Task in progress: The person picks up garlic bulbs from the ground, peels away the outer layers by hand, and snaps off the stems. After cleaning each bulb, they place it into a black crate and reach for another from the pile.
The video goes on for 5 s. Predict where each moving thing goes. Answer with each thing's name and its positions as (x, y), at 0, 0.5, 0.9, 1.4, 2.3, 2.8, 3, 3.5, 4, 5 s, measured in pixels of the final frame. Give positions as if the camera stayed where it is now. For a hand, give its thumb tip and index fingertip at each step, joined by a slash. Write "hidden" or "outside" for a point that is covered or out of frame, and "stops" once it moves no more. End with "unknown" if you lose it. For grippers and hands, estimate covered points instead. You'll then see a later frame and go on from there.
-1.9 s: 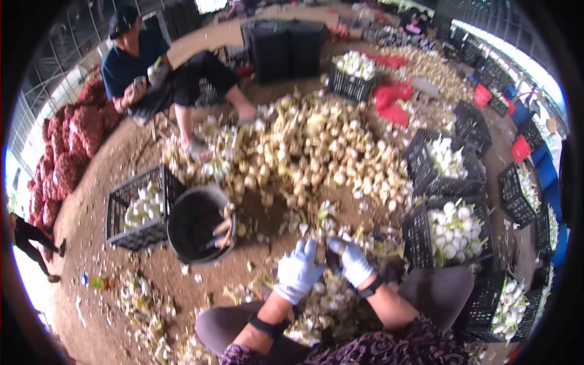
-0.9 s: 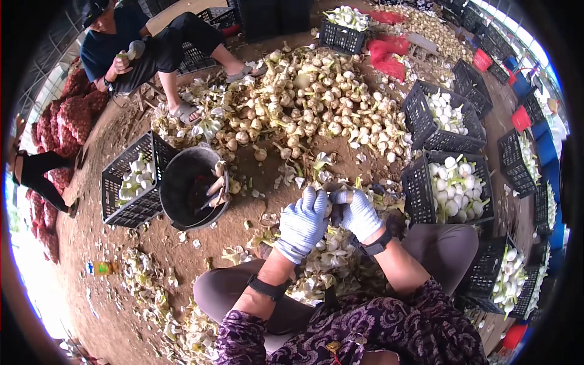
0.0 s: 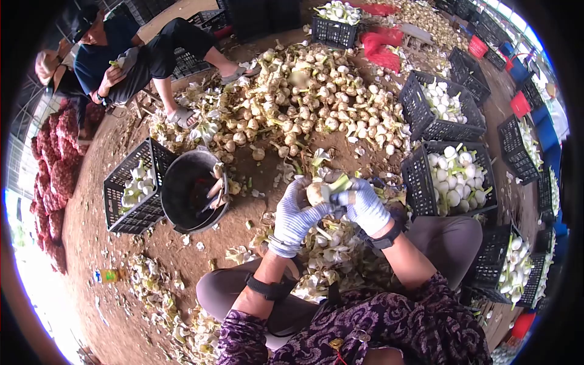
garlic bulb with green stem: (318, 193) (310, 200) (335, 188) (334, 201) (338, 194) (325, 195) (327, 197) (331, 196) (350, 184) (472, 79)
left hand: (328, 204)/(314, 182) (299, 198)/(315, 196) (313, 191)/(316, 188) (320, 207)/(323, 210) (340, 232)/(342, 228) (320, 201)/(321, 197) (316, 204)/(318, 201) (323, 212)/(324, 213) (344, 204)/(339, 198) (358, 117)/(361, 125)
right hand: (334, 197)/(327, 181) (327, 189)/(319, 175) (351, 173)/(344, 172) (338, 185)/(334, 185) (348, 184)/(344, 183) (337, 203)/(332, 195) (338, 204)/(337, 194) (345, 195)/(346, 188) (373, 174)/(364, 175) (478, 75)/(477, 68)

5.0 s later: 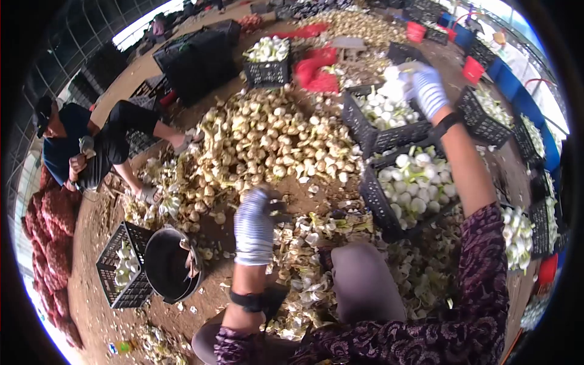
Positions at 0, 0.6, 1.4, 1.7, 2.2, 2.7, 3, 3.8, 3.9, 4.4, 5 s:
garlic bulb with green stem: hidden hidden (282, 195) (294, 202) (296, 205) (294, 210) (292, 203) (308, 204) (307, 199) (309, 201) (313, 204)
left hand: (262, 190)/(271, 192) (263, 210)/(268, 208) (289, 203)/(282, 192) (300, 210)/(292, 194) (286, 198)/(297, 199) (283, 198)/(293, 204) (278, 193)/(291, 198) (303, 242)/(307, 237) (296, 237)/(298, 228) (307, 243)/(309, 238) (290, 243)/(287, 241)
right hand: (400, 76)/(398, 68) (290, 151)/(292, 142) (293, 179)/(290, 179) (299, 191)/(297, 194) (307, 203)/(303, 195) (308, 210)/(299, 201) (313, 194)/(312, 189) (318, 195)/(315, 194) (317, 191)/(314, 191) (320, 190)/(317, 193) (322, 194)/(319, 200)

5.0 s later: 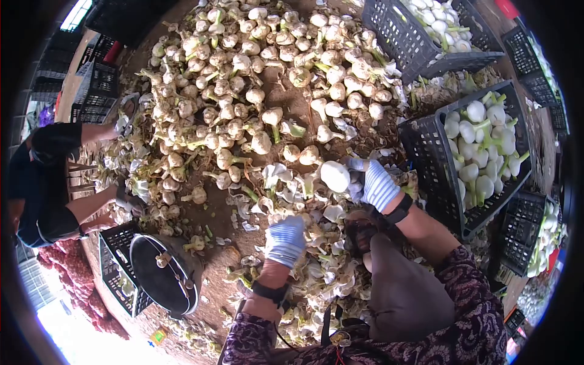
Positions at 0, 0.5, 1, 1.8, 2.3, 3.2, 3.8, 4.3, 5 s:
garlic bulb with thick green stem: (309, 155) (309, 155) (305, 185) (306, 192) (298, 186) (322, 184) (321, 179) (427, 145) (356, 185)
left hand: (302, 230)/(297, 227) (340, 278)/(342, 269) (310, 194)/(284, 165) (307, 198)/(297, 177) (293, 185)/(294, 175) (311, 200)/(312, 188) (314, 190)/(319, 196) (292, 222)/(289, 214) (325, 189)/(331, 189)
right hand: (351, 158)/(345, 167) (347, 122)/(334, 121) (308, 167)/(295, 177) (314, 173)/(306, 166) (313, 185)/(304, 167) (332, 167)/(326, 167) (331, 160)/(331, 164) (416, 120)/(400, 120) (364, 156)/(349, 157)

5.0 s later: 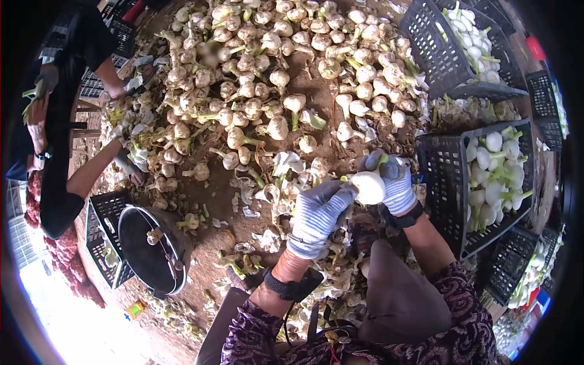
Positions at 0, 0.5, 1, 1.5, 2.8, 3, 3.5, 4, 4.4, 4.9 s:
garlic bulb with thick green stem: (368, 188) (511, 180) hidden hidden hidden hidden hidden hidden hidden hidden
garlic bulb with slender green stem: hidden hidden (316, 203) (332, 195) (323, 195) (321, 202) (334, 195) (346, 187) (346, 181) (349, 176)
left hand: (349, 189)/(354, 191) (322, 243)/(330, 231) (327, 227)/(327, 217) (342, 211)/(328, 185) (337, 205)/(319, 182) (316, 195)/(323, 196) (324, 193)/(325, 183) (362, 238)/(360, 225) (337, 199)/(331, 190) (332, 216)/(326, 221)
right hand: (391, 163)/(375, 161) (497, 158)/(491, 155) (345, 187)/(342, 186) (350, 181)/(340, 184) (346, 200)/(334, 187) (339, 200)/(332, 190) (350, 184)/(343, 181) (358, 167)/(352, 171) (358, 166)/(354, 166) (369, 154)/(362, 156)

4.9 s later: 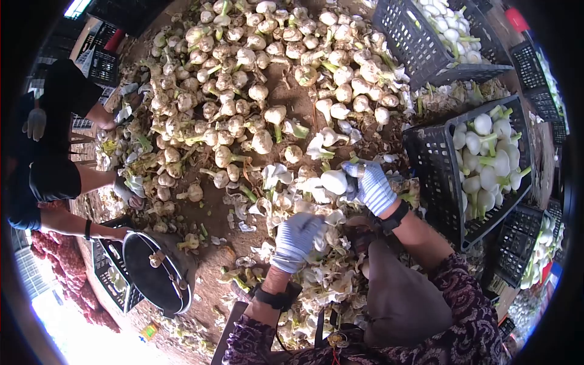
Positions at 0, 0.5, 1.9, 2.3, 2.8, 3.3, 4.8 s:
small garlic bulb with short stem: (328, 137) (328, 137) (340, 201) (337, 201) (336, 206) (324, 202) (318, 198)
left hand: (322, 223)/(317, 229) (319, 228)/(317, 225) (338, 212)/(344, 199) (346, 215)/(336, 196) (342, 215)/(340, 203) (334, 214)/(324, 203) (329, 205)/(315, 186)
right hand: (352, 157)/(346, 160) (345, 132)/(342, 121) (342, 193)/(334, 183) (348, 179)/(335, 179) (341, 190)/(331, 183) (342, 192)/(332, 185) (336, 199)/(327, 190)

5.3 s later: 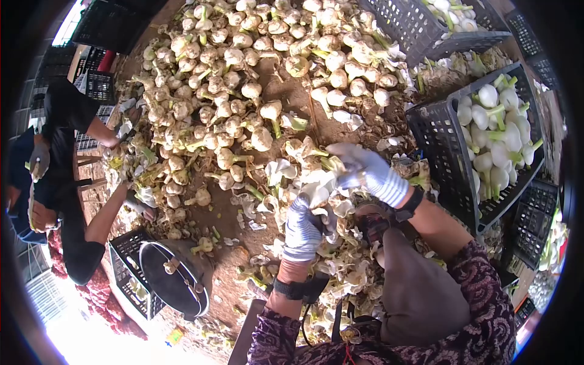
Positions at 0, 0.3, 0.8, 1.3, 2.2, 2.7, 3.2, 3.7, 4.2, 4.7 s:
small garlic bulb with short stem: (318, 189) (328, 187) (339, 186) (330, 191) hidden hidden hidden (313, 222) (312, 230) (316, 223)
small garlic bulb with thin stem: (336, 98) (336, 98) (336, 98) (336, 98) (307, 176) (320, 192) (319, 194) (318, 192) (315, 204) (313, 193)
left hand: (302, 192)/(324, 187) (324, 194)/(323, 182) (350, 219)/(352, 209) (305, 196)/(314, 185) (310, 180)/(295, 164) (328, 199)/(309, 180) (335, 199)/(314, 182) (314, 196)/(316, 184) (305, 203)/(321, 203) (312, 197)/(318, 190)
right hand: (339, 180)/(331, 157) (340, 175)/(334, 173) (345, 165)/(340, 165) (334, 177)/(329, 175) (327, 161)/(322, 132) (328, 175)/(322, 166) (329, 184)/(321, 174) (334, 192)/(324, 177) (327, 192)/(323, 182) (335, 177)/(330, 174)

